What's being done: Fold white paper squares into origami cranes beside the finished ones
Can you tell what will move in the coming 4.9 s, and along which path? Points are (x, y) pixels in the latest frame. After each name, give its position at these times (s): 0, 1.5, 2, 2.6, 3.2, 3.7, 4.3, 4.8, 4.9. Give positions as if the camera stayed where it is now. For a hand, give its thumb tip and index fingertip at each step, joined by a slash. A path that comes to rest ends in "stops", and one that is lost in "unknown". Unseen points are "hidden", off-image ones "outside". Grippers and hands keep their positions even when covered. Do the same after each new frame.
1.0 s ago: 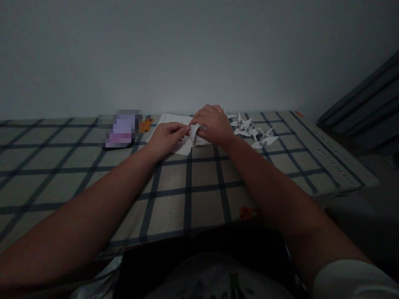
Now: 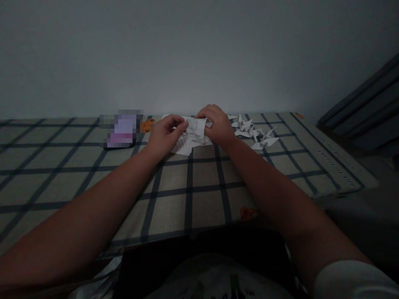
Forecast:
folded printed white paper square: (195, 130) (188, 119) (190, 121) (189, 123) (191, 129) (192, 131) (191, 126) stops
left hand: (187, 125)/(185, 126) (183, 119)/(180, 118) (182, 119)/(182, 117) (188, 124)/(185, 127) (191, 131)/(183, 138) (186, 122)/(187, 129) (191, 129)/(183, 139) (187, 125)/(186, 126) (185, 123)/(185, 122)
right hand: (196, 122)/(196, 122) (192, 118)/(192, 116) (196, 114)/(196, 113) (195, 118)/(193, 114) (190, 125)/(195, 128) (192, 120)/(200, 131) (190, 127)/(194, 129) (193, 124)/(198, 127) (194, 124)/(198, 129)

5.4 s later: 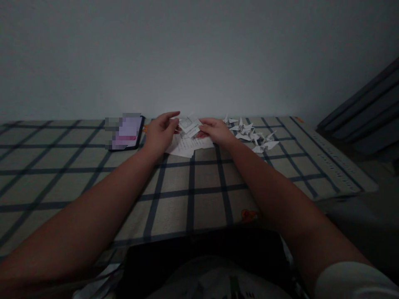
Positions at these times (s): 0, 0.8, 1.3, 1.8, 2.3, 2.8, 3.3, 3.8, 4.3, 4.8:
left hand: (180, 120)/(180, 114) (188, 127)/(187, 128) (186, 125)/(187, 128) (191, 131)/(184, 141) (186, 126)/(188, 132) (187, 126)/(188, 131) (184, 124)/(187, 120) (186, 128)/(188, 118) (187, 126)/(187, 119) (185, 124)/(184, 120)
right hand: (197, 128)/(193, 124) (193, 132)/(199, 133) (192, 134)/(198, 135) (194, 126)/(197, 131) (194, 126)/(199, 131) (195, 126)/(196, 132) (198, 125)/(194, 117) (199, 123)/(196, 116) (197, 125)/(193, 123) (190, 129)/(190, 127)

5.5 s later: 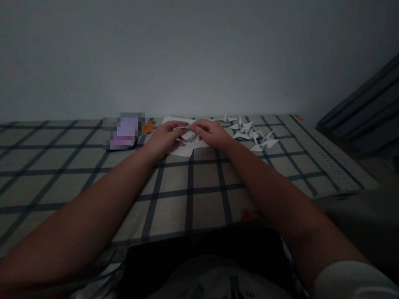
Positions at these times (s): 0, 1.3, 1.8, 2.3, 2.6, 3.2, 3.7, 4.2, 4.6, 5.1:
left hand: (188, 131)/(188, 127) (194, 136)/(192, 125) (188, 132)/(188, 123) (187, 130)/(187, 125) (187, 130)/(187, 126) (189, 133)/(189, 128) (193, 134)/(191, 131) stops

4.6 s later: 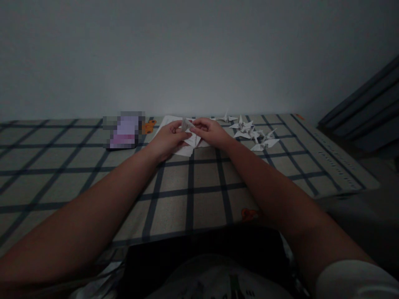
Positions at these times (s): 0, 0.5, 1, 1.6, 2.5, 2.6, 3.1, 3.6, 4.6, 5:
left hand: (193, 136)/(193, 126) (194, 135)/(194, 127) (192, 135)/(192, 125) (192, 133)/(191, 129) (192, 136)/(192, 129) (192, 137)/(193, 128) (193, 135)/(194, 126) (193, 134)/(193, 131) (190, 127)/(185, 135) (189, 124)/(186, 125)
right hand: (189, 130)/(189, 128) (189, 131)/(190, 129) (190, 129)/(188, 127) (190, 129)/(187, 130) (190, 132)/(188, 128) (190, 133)/(189, 128) (190, 133)/(190, 129) (190, 130)/(191, 129) (189, 131)/(193, 134) (188, 132)/(192, 135)

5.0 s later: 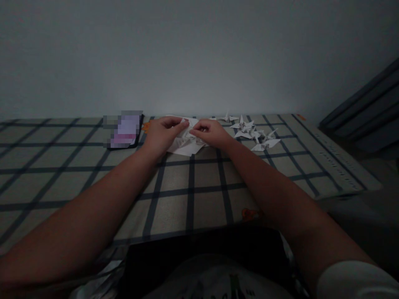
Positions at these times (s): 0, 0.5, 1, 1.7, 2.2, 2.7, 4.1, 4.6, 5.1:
folded printed white paper square: (189, 135) (188, 135) (187, 134) (189, 134) (189, 129) (190, 130) (187, 127) (183, 123) (184, 124)
left hand: (189, 123)/(187, 125) (189, 123)/(186, 123) (186, 119)/(184, 124) (188, 132)/(192, 121) (189, 124)/(189, 126) (191, 128)/(190, 128) (189, 127)/(183, 115) (190, 125)/(178, 108) (189, 125)/(179, 110)
right hand: (189, 132)/(193, 134) (188, 133)/(191, 135) (188, 134)/(192, 136) (190, 127)/(190, 127) (190, 124)/(191, 124) (192, 125)/(195, 127) (188, 125)/(195, 128) (186, 129)/(194, 137) (184, 129)/(193, 140)

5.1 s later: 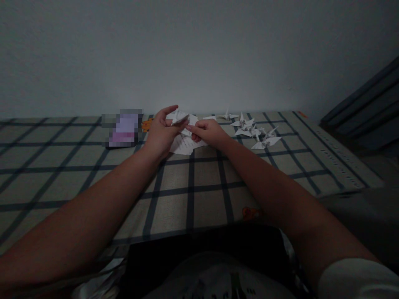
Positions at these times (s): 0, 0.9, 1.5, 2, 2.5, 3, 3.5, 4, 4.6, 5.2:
folded printed white paper square: (183, 122) (184, 122) (187, 128) (186, 125) (186, 125) (184, 122) (184, 124) (189, 125) (188, 125) (192, 123)
left hand: (189, 123)/(178, 108) (186, 118)/(175, 106) (190, 125)/(183, 111) (189, 123)/(181, 109) (190, 123)/(182, 107) (190, 126)/(178, 104) (190, 128)/(179, 105) (189, 122)/(189, 122) (188, 122)/(187, 124) (183, 117)/(188, 121)
right hand: (184, 127)/(193, 138) (186, 130)/(194, 137) (188, 124)/(191, 123) (191, 120)/(188, 116) (191, 120)/(191, 119) (193, 122)/(192, 121) (192, 124)/(193, 123) (191, 118)/(194, 121) (189, 122)/(193, 122) (193, 116)/(195, 119)

